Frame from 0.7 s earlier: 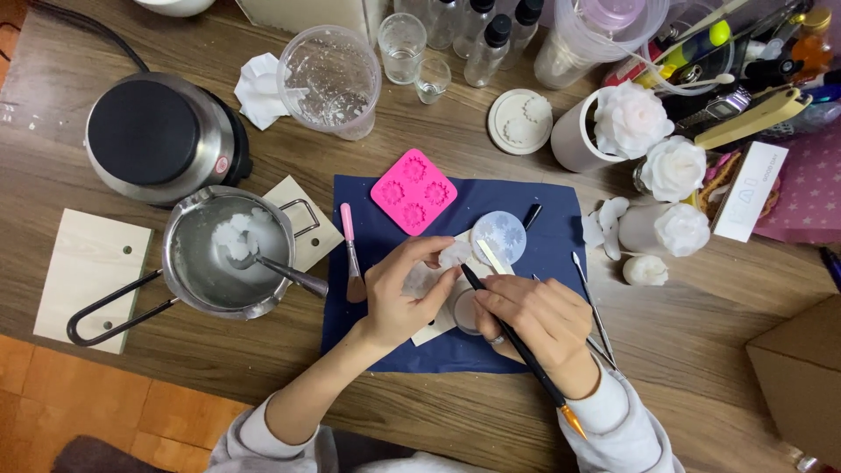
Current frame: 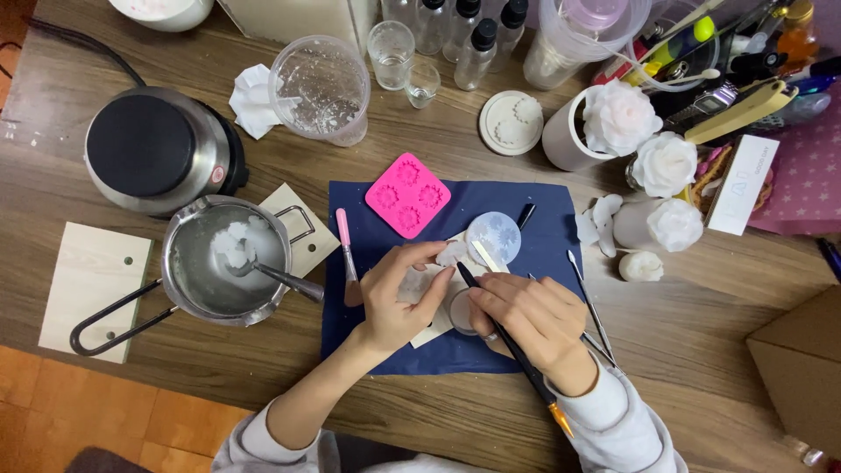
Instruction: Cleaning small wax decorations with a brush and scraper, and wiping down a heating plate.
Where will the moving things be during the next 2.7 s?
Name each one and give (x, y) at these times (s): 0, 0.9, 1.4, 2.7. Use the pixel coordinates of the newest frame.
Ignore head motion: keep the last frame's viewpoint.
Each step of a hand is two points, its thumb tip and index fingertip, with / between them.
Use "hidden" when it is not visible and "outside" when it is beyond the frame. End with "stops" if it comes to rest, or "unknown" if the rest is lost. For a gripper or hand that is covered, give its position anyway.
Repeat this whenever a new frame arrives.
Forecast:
left hand: (449, 265)/(444, 245) (445, 264)/(426, 237) (448, 265)/(429, 238) (443, 270)/(435, 251)

